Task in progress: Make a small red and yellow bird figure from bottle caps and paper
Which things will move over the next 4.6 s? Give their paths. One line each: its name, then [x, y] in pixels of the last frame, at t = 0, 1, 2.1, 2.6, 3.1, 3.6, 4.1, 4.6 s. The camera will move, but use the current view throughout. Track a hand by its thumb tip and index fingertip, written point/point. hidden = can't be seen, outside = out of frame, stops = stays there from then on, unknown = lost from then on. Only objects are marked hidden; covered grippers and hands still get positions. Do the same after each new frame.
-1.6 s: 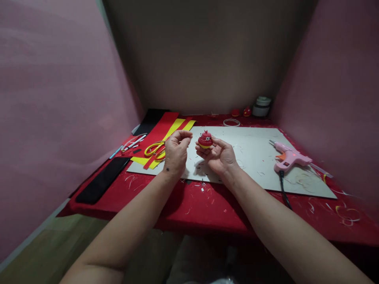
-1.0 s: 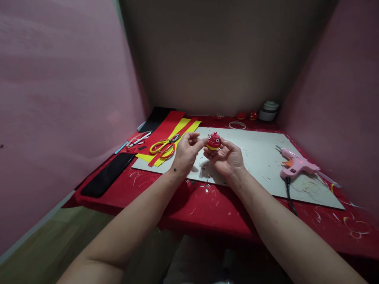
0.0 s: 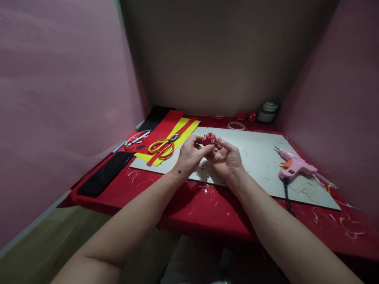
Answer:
right hand: [217, 139]/[215, 137] [211, 140]/[216, 139] [212, 141]/[213, 139] [211, 140]/[213, 139] [210, 141]/[213, 139] [213, 142]/[213, 139] [210, 139]/[213, 139] [208, 140]/[211, 138]

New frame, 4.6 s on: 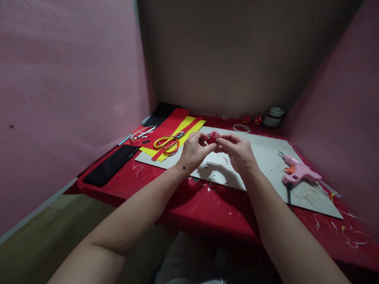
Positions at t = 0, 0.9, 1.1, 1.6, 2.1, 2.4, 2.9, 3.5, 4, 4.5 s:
left hand: [216, 145]/[209, 141] [216, 145]/[209, 141] [216, 145]/[208, 140] [216, 145]/[208, 140] [216, 144]/[208, 140] [216, 145]/[210, 139] [211, 139]/[209, 131] [210, 137]/[213, 141] stops

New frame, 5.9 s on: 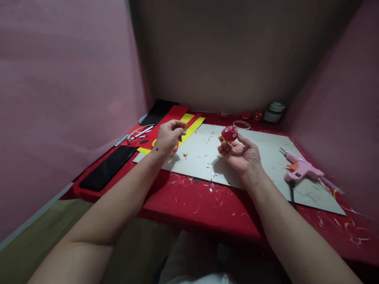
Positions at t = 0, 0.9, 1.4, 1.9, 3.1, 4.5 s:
red and yellow bird figure: [229, 134] [218, 135] [213, 144] stops
left hand: [184, 131]/[187, 126] [220, 141]/[214, 136] [214, 148]/[207, 144] unknown
right hand: [236, 135]/[228, 132] [231, 139]/[227, 140] [258, 132]/[257, 134] [256, 131]/[254, 134] [214, 145]/[210, 148] [213, 146]/[210, 148]

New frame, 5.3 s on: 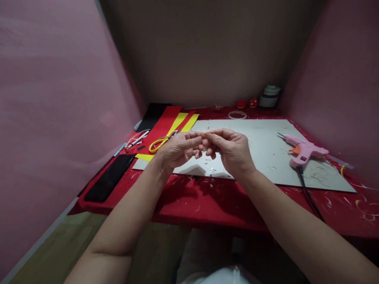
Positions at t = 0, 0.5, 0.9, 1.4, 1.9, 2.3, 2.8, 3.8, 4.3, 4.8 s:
left hand: [206, 139]/[208, 140] [208, 139]/[208, 136] [207, 139]/[203, 143] [201, 128]/[195, 140] [207, 136]/[201, 141] [206, 145]/[207, 150] [189, 138]/[189, 146] [196, 150]/[196, 154] [178, 151]/[180, 153] [193, 151]/[194, 157]
right hand: [208, 134]/[206, 136] [205, 137]/[206, 141] [203, 141]/[202, 143] [207, 134]/[205, 137] [220, 123]/[206, 133] [221, 120]/[208, 133] [224, 119]/[211, 131] [215, 124]/[207, 136] [217, 123]/[206, 136] [213, 126]/[204, 138]

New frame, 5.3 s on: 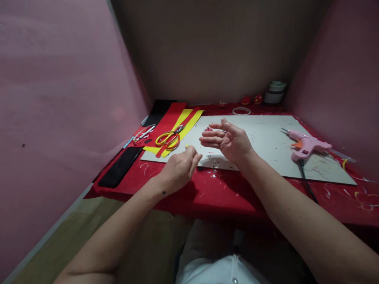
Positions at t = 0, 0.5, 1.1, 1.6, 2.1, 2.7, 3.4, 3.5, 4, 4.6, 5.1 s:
small yellow paper beak piece: [187, 147] [187, 147] [187, 147] [187, 147] [187, 147] [193, 145] [188, 135] [195, 135] [205, 134] stops
left hand: [199, 155]/[193, 163] [212, 174]/[209, 177] [152, 196]/[150, 200] [178, 145]/[182, 144] [186, 146]/[188, 145] [190, 147]/[191, 147] [188, 140]/[189, 138] [193, 141]/[195, 138] [201, 138]/[203, 137] [202, 139]/[205, 133] [203, 137]/[205, 137]
right hand: [221, 115]/[212, 125] [224, 115]/[214, 123] [226, 117]/[218, 121] [226, 123]/[223, 127] [220, 127]/[218, 129] [199, 145]/[202, 139] [184, 194]/[187, 188] [186, 196]/[188, 195] [207, 127]/[208, 135] [205, 134]/[206, 138] [205, 135]/[206, 137]

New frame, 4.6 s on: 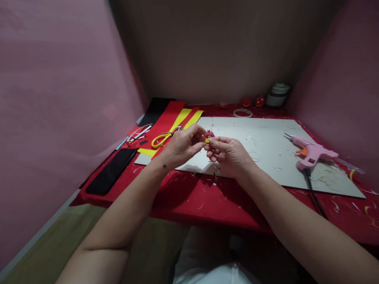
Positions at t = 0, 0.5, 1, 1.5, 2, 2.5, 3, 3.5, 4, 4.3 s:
left hand: [204, 144]/[207, 138] [205, 142]/[207, 142] [205, 141]/[207, 139] [209, 142]/[209, 144] [207, 144]/[204, 143] stops

